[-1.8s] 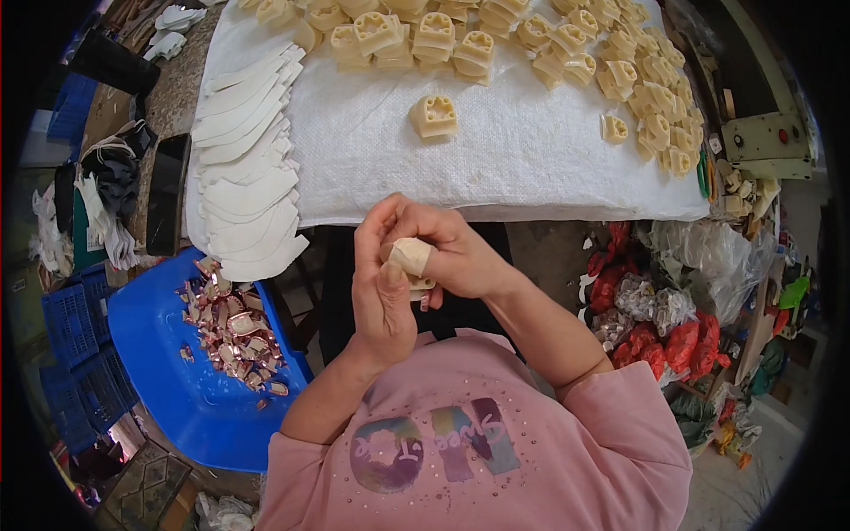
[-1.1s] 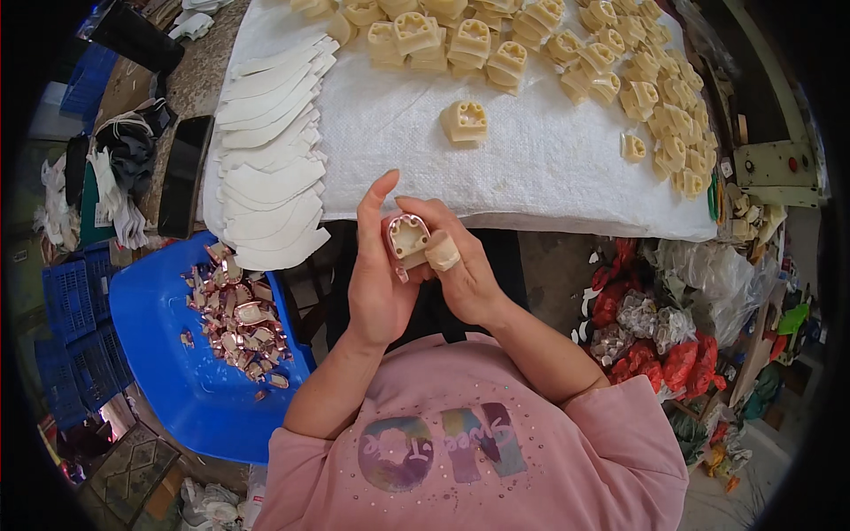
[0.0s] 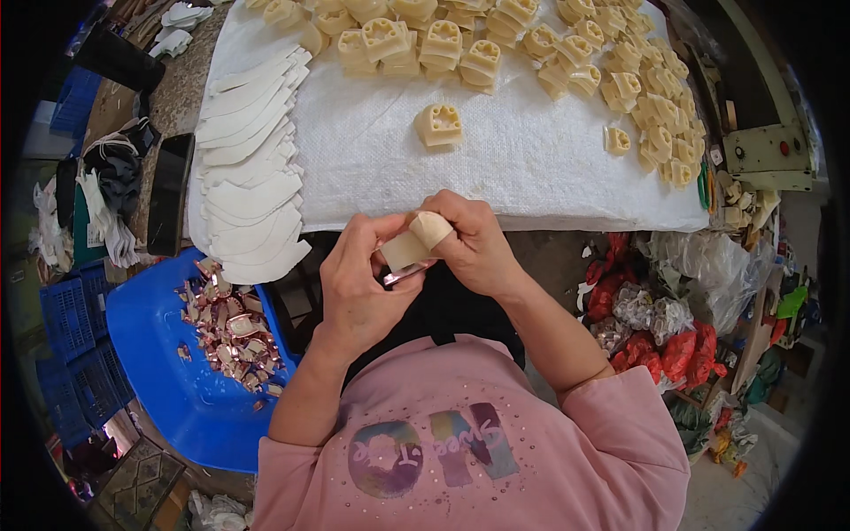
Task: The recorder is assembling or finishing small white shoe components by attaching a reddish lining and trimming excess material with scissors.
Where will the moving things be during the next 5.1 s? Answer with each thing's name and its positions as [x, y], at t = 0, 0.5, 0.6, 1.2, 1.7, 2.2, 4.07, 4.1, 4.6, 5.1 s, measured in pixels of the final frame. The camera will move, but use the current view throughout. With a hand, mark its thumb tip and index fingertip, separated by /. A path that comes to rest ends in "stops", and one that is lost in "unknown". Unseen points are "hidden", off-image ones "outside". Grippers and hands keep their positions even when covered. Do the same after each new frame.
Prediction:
heel block covered in metallic pink: [405, 255] [413, 251] [406, 249] [397, 246] [214, 314] hidden hidden hidden hidden hidden
beige plastic heel block: [440, 123] [440, 123] [440, 123] [440, 123] [440, 123] [440, 123] [487, 147] [487, 150] [438, 211] [401, 257]
curved white strip with metallic pink face: hidden hidden hidden hidden hidden hidden [404, 139] [395, 141] [349, 211] [354, 235]
left hand: [417, 261]/[404, 222] [432, 248]/[396, 233] [430, 247]/[390, 234] [413, 239]/[380, 226] [230, 307]/[203, 300] [250, 239]/[233, 219] [400, 148]/[417, 127] [390, 149]/[411, 130] [336, 221]/[361, 189] [356, 249]/[392, 211]
right hand: [415, 229]/[415, 235] [426, 214]/[405, 220] [431, 220]/[405, 229] [411, 220]/[391, 214] [344, 208]/[326, 182] [252, 195]/[235, 181] [502, 148]/[493, 121] [500, 155]/[488, 129] [444, 223]/[444, 187] [416, 245]/[413, 234]

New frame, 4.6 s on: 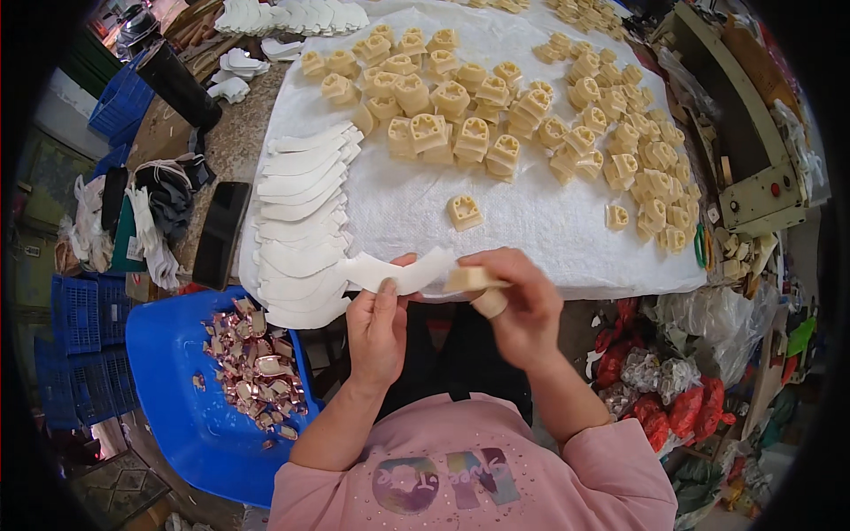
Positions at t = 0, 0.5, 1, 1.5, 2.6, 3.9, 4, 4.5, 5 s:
beige plastic heel block: [473, 280] [444, 313] [447, 306] [443, 296] [446, 313] [457, 319] [461, 326] [463, 324] [505, 319]
curved white strip with metallic pink face: [396, 275] [401, 295] [407, 296] [422, 298] [442, 317] [460, 321] [464, 328] [463, 324] [503, 317]
left hand: [385, 282]/[406, 258] [403, 306]/[432, 278] [411, 313]/[427, 286] [412, 307]/[416, 291] [443, 316]/[439, 316] [438, 323]/[436, 327] [442, 329]/[439, 332] [457, 326]/[446, 314] [497, 305]/[485, 295]
right hand: [474, 291]/[477, 262] [450, 307]/[453, 297] [453, 295]/[461, 289] [465, 311]/[457, 302] [456, 322]/[453, 309] [472, 312]/[456, 289] [468, 321]/[451, 291] [465, 298]/[448, 283] [506, 312]/[509, 299]

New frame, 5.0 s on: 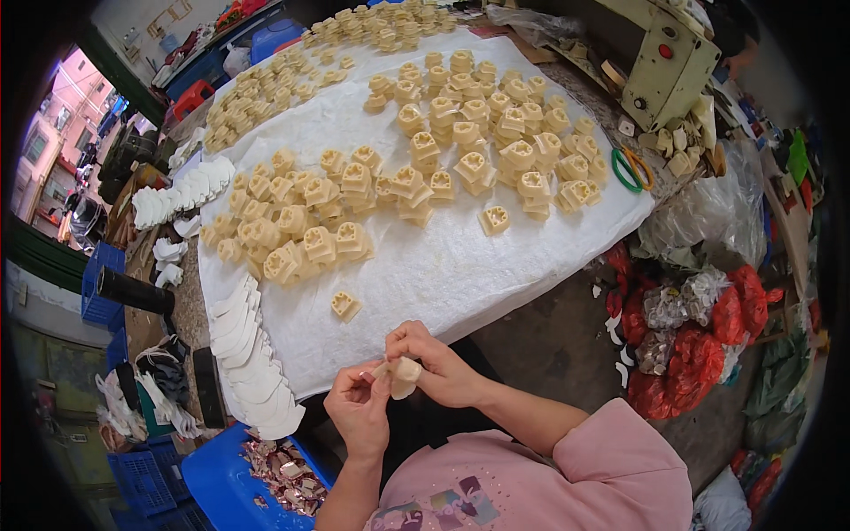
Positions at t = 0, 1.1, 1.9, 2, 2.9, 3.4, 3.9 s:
beige plastic heel block: [400, 382] [391, 430] [408, 478] [403, 471] [373, 445] [383, 422] [406, 421]
curved white strip with metallic pink face: [397, 381] [385, 433] [414, 486] [395, 463] [360, 441] [382, 420] [403, 433]
left hand: [385, 374]/[378, 369] [380, 427]/[394, 383] [378, 479]/[380, 426] [373, 470]/[376, 423] [322, 467]/[350, 394] [401, 456]/[361, 393] [416, 424]/[396, 401]
right hand: [398, 377]/[392, 366] [399, 441]/[377, 411] [393, 464]/[390, 459] [396, 462]/[381, 454] [393, 432]/[382, 415] [388, 431]/[388, 409] [409, 402]/[413, 403]

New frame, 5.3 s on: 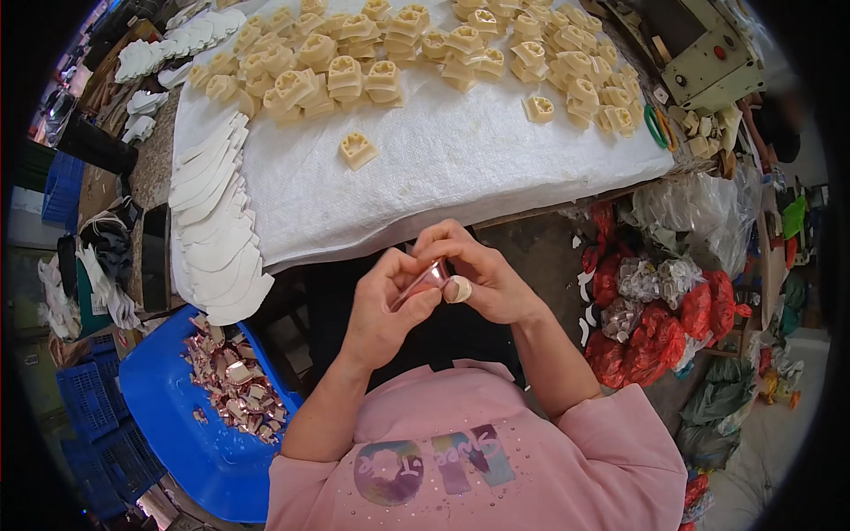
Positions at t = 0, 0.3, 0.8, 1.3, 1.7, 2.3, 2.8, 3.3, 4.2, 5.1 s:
beige plastic heel block: [424, 283] [449, 270] [402, 237] [400, 246] [392, 251] [376, 272] [355, 293] [372, 285] stops
curved white strip with metallic pink face: [424, 283] [437, 269] [397, 240] [395, 249] [387, 255] [366, 272] [346, 294] [365, 281] [364, 283] [363, 275]
scissors with green and yellow handles: [659, 123] [659, 123] [659, 123] [652, 122] [651, 131] [564, 265] [458, 294] [466, 294] [470, 288] [491, 283]
left hand: [437, 293]/[423, 278] [461, 305]/[427, 239] [413, 253]/[398, 215] [408, 263]/[394, 225] [406, 266]/[388, 228] [393, 277]/[359, 251] [369, 290]/[340, 274] [375, 280]/[362, 268] [390, 280]/[356, 266] [392, 299]/[358, 261]
right hand: [441, 286]/[421, 256] [462, 234]/[442, 256] [571, 185]/[568, 181] [656, 133]/[661, 127] [660, 142]/[664, 130] [545, 271]/[568, 209] [472, 340]/[471, 267] [476, 339]/[477, 270] [472, 325]/[475, 263] [482, 319]/[491, 262]

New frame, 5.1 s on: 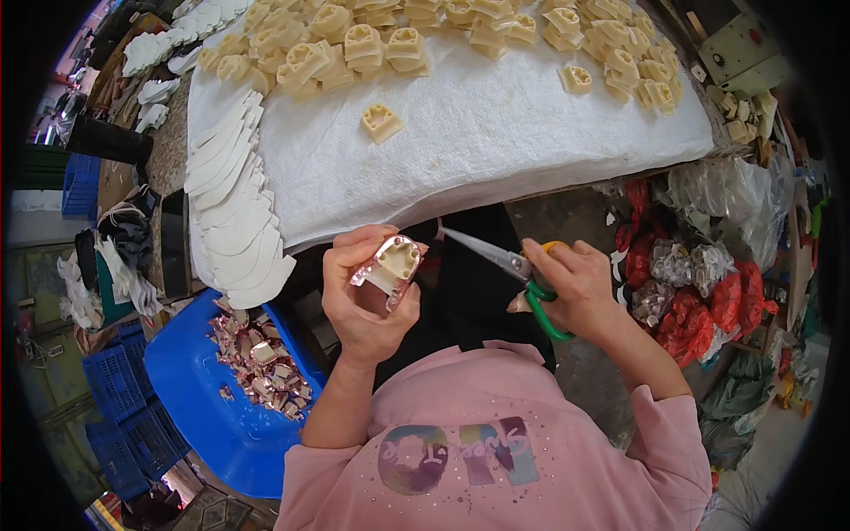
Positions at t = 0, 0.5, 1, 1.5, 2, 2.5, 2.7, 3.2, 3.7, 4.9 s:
beige plastic heel block: [394, 265] [401, 275] [410, 274] [405, 272] [406, 276] [410, 284] [416, 285] [408, 258] [269, 293] hidden
curved white strip with metallic pink face: [384, 260] [393, 271] [402, 271] [395, 265] [397, 266] [404, 276] [408, 278] [401, 252] [269, 297] hidden
scissors with green and yellow handles: [522, 267] [514, 271] [521, 267] [510, 265] [516, 257] [519, 270] [521, 272] [642, 189] [691, 115] [700, 101]
left hand: [416, 284]/[377, 245] [410, 290]/[389, 253] [412, 287]/[404, 249] [412, 285]/[392, 251] [417, 290]/[400, 247] [410, 310]/[415, 262] [421, 312]/[420, 262] [419, 278]/[410, 231] [284, 311]/[261, 282] [283, 386]/[275, 392]
right hand: [512, 304]/[522, 244] [520, 305]/[518, 244] [528, 300]/[525, 242] [514, 290]/[512, 240] [514, 288]/[516, 229] [519, 299]/[516, 247] [520, 302]/[521, 247] [611, 203]/[643, 171] [687, 122]/[698, 102] [691, 129]/[696, 120]

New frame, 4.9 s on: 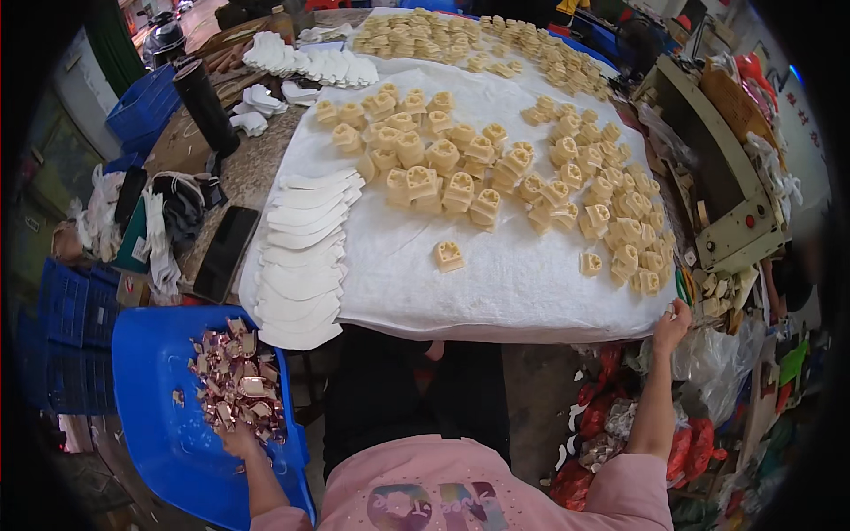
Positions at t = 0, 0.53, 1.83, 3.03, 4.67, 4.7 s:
curved white strip: hidden hidden [284, 282] [379, 321] [379, 302] [379, 302]
left hand: [239, 421]/[228, 422] [223, 359]/[208, 346] [287, 322]/[284, 305] [389, 321]/[407, 305] [369, 299]/[392, 290] [369, 298]/[393, 290]
right hand: [670, 307]/[677, 300] [558, 277]/[558, 265] [321, 295]/[311, 286] [412, 341]/[405, 328] [456, 277]/[446, 248] [456, 276]/[445, 247]

